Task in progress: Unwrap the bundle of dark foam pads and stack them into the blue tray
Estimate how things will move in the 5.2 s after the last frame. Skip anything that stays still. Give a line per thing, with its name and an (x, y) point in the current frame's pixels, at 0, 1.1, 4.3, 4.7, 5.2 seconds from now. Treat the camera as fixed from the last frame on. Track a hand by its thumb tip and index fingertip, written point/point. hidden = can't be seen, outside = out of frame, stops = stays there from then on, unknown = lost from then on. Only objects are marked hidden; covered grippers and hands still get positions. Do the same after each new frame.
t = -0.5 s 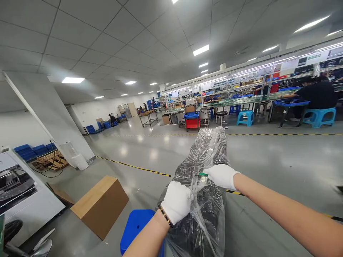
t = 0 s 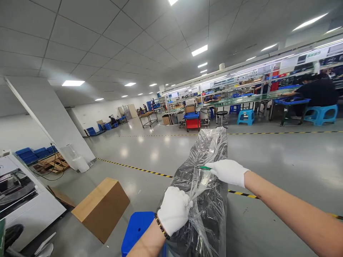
green utility knife: (206, 168) (220, 178) (265, 160) (241, 144) (227, 142)
clear plastic wrap: (203, 184) (200, 193) (219, 186) (214, 167) (217, 155)
left hand: (186, 201)/(183, 207) (174, 232)/(169, 235) (164, 151)/(152, 151) (224, 158)/(212, 154) (213, 147)/(212, 148)
right hand: (212, 171)/(206, 170) (226, 178)/(220, 180) (265, 160)/(274, 166) (243, 144)/(249, 146) (228, 143)/(232, 142)

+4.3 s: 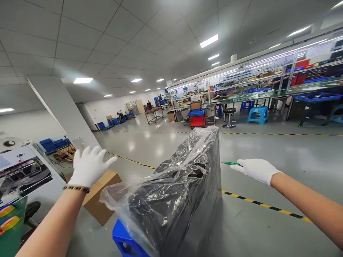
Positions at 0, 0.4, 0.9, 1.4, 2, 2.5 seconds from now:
green utility knife: (233, 164) (219, 146) (209, 143) (208, 145) (210, 145) (209, 142)
clear plastic wrap: (174, 186) (190, 167) (196, 156) (203, 152) stops
left hand: (125, 150)/(117, 149) (200, 159)/(191, 154) (193, 147)/(191, 149) (196, 146)/(194, 148) (196, 145)/(194, 147) (190, 139)/(187, 142)
right hand: (232, 164)/(242, 171) (220, 147)/(227, 149) (209, 144)/(214, 143) (210, 144)/(213, 146) (211, 144)/(213, 146) (210, 142)/(212, 143)

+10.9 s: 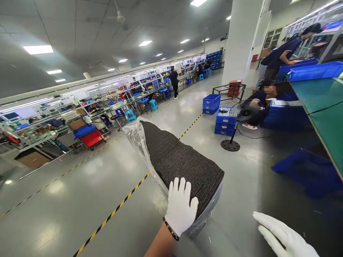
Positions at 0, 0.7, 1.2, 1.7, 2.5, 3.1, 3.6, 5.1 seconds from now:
bundle of dark foam pads: (180, 168) (182, 168) (181, 169) (174, 165) stops
left hand: (193, 196)/(189, 182) (178, 173)/(175, 164) (169, 161)/(161, 153) (187, 221)/(198, 205) (185, 209)/(192, 197) (177, 208)/(187, 195) (173, 205)/(182, 192) (166, 191)/(173, 179)
right hand: (253, 225)/(244, 213) (204, 194)/(199, 183) (214, 196)/(209, 182) (210, 193)/(221, 188) (219, 205)/(204, 192) (196, 197)/(197, 185) (193, 180)/(199, 192) (190, 179)/(182, 170)

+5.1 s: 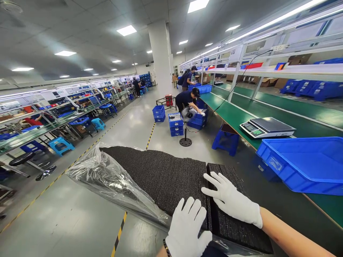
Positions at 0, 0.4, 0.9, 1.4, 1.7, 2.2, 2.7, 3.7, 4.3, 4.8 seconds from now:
bundle of dark foam pads: (180, 187) (179, 186) (179, 185) (178, 185) (179, 186) (178, 185) (178, 184) (177, 184) (177, 184) (175, 182)
left hand: (212, 233)/(204, 208) (208, 231)/(202, 208) (203, 228)/(196, 206) (199, 227)/(194, 205) (199, 228)/(194, 206) (198, 227)/(192, 206) (195, 227)/(189, 205) (187, 220)/(180, 201) (180, 217)/(175, 199) (176, 215)/(171, 198)
right hand: (217, 194)/(201, 189) (218, 195)/(205, 192) (220, 198)/(204, 193) (213, 196)/(204, 195) (211, 196)/(200, 193) (206, 201)/(203, 201) (198, 202)/(189, 189) (195, 201)/(192, 196) (188, 202)/(182, 191) (184, 199)/(185, 196)

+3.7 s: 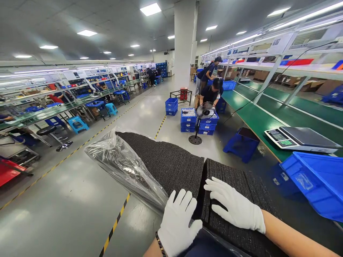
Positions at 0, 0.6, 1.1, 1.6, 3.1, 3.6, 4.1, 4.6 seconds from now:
bundle of dark foam pads: (194, 182) (194, 181) (191, 179) (190, 178) (183, 175) (181, 173) (178, 170) (176, 170)
left hand: (203, 221)/(196, 200) (194, 216)/(190, 197) (191, 213)/(185, 194) (189, 213)/(182, 193) (176, 200)/(169, 185) (170, 197)/(163, 182) (167, 195)/(160, 180) (163, 192)/(157, 178)
right hand: (213, 204)/(210, 198) (204, 203)/(199, 190) (201, 199)/(202, 196) (193, 196)/(186, 183) (183, 189)/(183, 183) (177, 188)/(172, 175) (175, 187)/(172, 178) (172, 185)/(174, 180)

